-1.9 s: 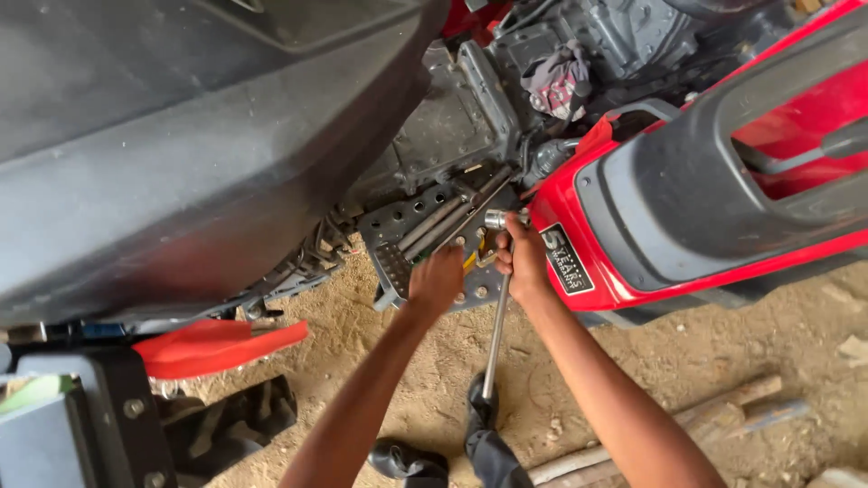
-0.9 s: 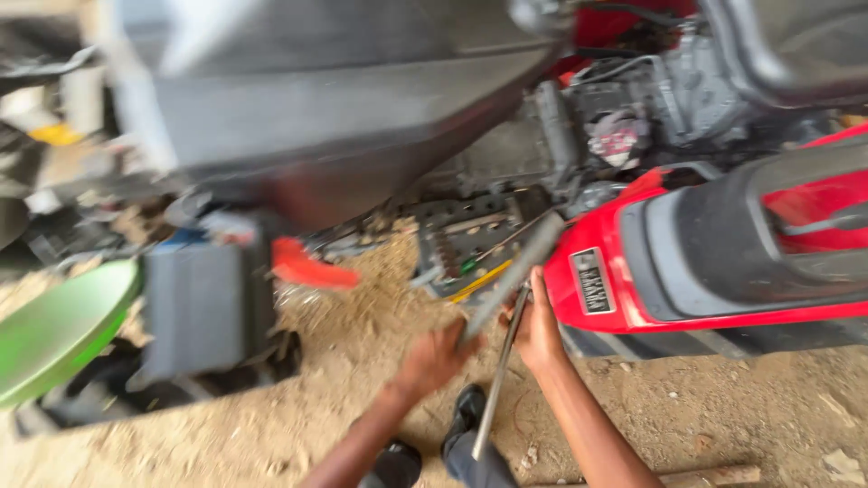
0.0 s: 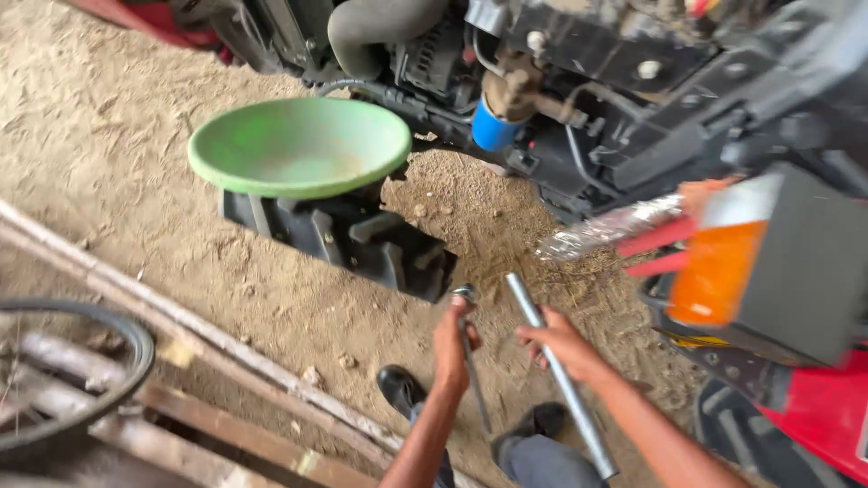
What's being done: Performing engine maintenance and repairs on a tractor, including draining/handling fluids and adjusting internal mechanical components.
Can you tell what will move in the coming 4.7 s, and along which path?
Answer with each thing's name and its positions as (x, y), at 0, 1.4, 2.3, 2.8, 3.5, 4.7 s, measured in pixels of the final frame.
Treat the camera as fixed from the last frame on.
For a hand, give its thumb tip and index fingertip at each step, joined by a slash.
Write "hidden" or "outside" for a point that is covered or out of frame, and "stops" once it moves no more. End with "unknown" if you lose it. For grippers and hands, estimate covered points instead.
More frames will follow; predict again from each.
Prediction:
chrome socket wrench with long handle: (471, 361) (497, 252) (500, 246) (501, 239) (504, 203) (528, 174)
gray metal pipe: (560, 374) (493, 273) stops
large white and red plastic jug: hidden (490, 172) (485, 173) (471, 199) stops
left hand: (452, 304)/(473, 311) (477, 216)/(487, 214) (475, 211)/(483, 207) (465, 212)/(479, 209) (508, 176)/(497, 168) (514, 150)/(516, 149)
right hand: (519, 329)/(524, 315) (504, 167)/(512, 149) (485, 150)/(489, 146) (490, 215)/(490, 219) (514, 216)/(514, 216) (535, 185)/(537, 179)

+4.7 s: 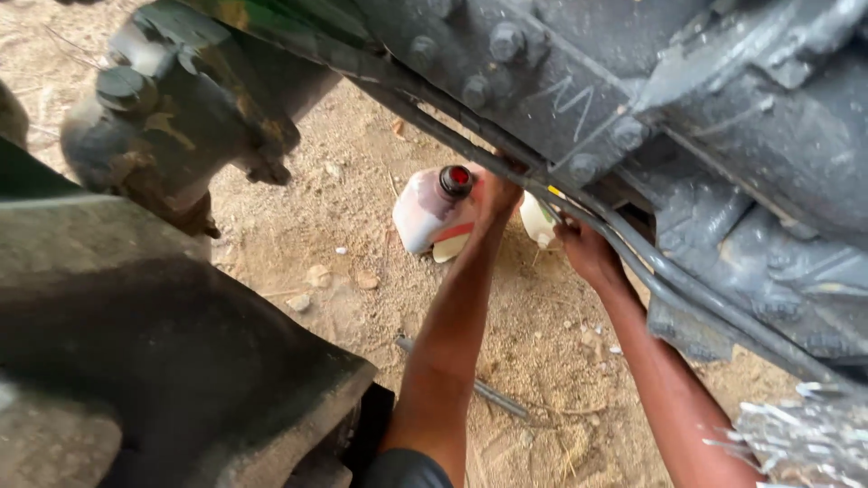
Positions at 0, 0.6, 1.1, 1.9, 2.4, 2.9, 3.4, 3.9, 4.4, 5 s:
chrome socket wrench with long handle: (545, 206) (536, 217) (559, 218) (555, 224) hidden hidden hidden hidden (535, 202) (528, 206)
gray metal pipe: (475, 385) (475, 385) (475, 385) (475, 385) (475, 385) (475, 385) (475, 385) (475, 385) (467, 380) (496, 369)
left hand: (527, 162)/(530, 161) (529, 162)/(528, 160) (529, 161)/(530, 158) (525, 160)/(534, 153) (519, 149)/(535, 143) (505, 151)/(521, 144) (508, 158)/(521, 153) (512, 151)/(521, 149) (519, 155)/(529, 152) (513, 149)/(527, 147)
right hand: (557, 226)/(559, 216) (539, 245)/(543, 261) (560, 233)/(568, 226) (563, 245)/(564, 253) (559, 220)/(569, 210) (572, 229)/(584, 216) (580, 231)/(593, 222) (586, 233)/(597, 224) (457, 379)/(466, 362) (493, 374)/(501, 367)

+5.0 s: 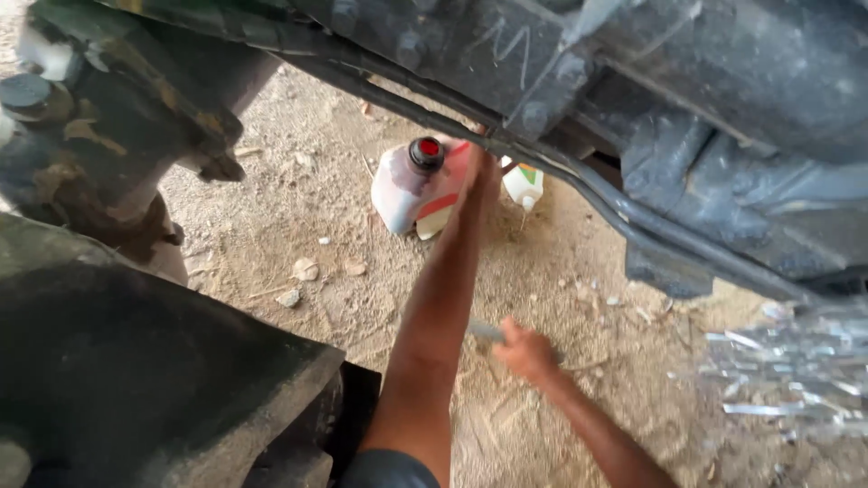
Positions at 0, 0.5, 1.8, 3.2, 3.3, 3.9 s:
chrome socket wrench with long handle: (509, 167) (507, 163) (508, 163) hidden hidden (553, 209)
gray metal pipe: (496, 335) (680, 298) hidden (609, 258) (609, 260) (520, 319)
left hand: (485, 109)/(500, 105) (486, 118)/(496, 113) (495, 114)/(506, 113) (535, 160)/(537, 159) (538, 162)/(537, 158) (518, 130)/(519, 140)
right hand: (496, 340)/(503, 333) (661, 294)/(677, 303) (666, 270)/(687, 267) (631, 332)/(646, 336) (636, 342)/(661, 357) (561, 338)/(563, 359)

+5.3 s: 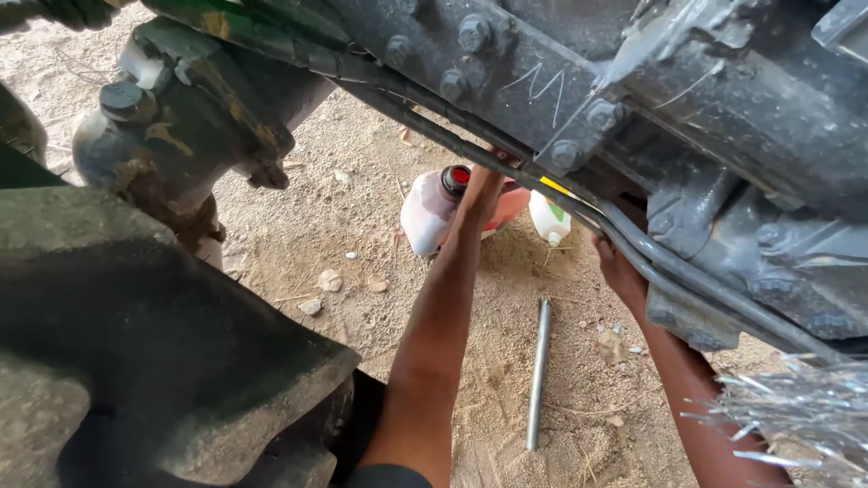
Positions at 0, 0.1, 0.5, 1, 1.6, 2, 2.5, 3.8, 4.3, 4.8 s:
chrome socket wrench with long handle: hidden hidden hidden hidden (515, 225) (534, 259) (489, 334) (487, 365) stops
left hand: (418, 233)/(423, 227) (403, 246)/(407, 238) (401, 261)/(401, 252) (554, 152)/(545, 148) (544, 165)/(540, 158) (562, 214)/(558, 198) (589, 212)/(584, 204) (524, 141)/(531, 149) (518, 137)/(532, 140) (519, 140)/(523, 145)
right hand: (591, 237)/(595, 240) (599, 226)/(604, 221) (588, 240)/(590, 240) (593, 225)/(603, 218) (500, 252)/(497, 250) (529, 283)/(528, 301) (502, 376)/(505, 381) (532, 208)/(537, 194) (530, 201)/(538, 182) (502, 193)/(501, 175)

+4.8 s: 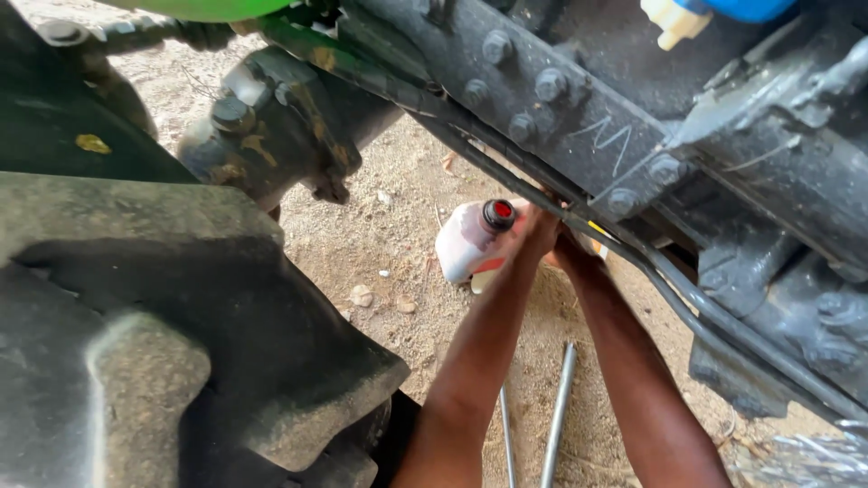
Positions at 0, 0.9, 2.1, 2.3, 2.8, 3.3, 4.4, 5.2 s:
large white and red plastic jug: (490, 241) (524, 266) (522, 261) stops
left hand: (557, 185)/(561, 190) (555, 178)/(563, 186) (564, 180)/(575, 183) (559, 174)/(570, 177) (564, 179)/(573, 178) (560, 175)/(577, 184) (562, 172)/(571, 173) (567, 173)/(577, 175)
right hand: (537, 235)/(538, 217) (544, 272)/(558, 264) (538, 267)/(547, 269) stops

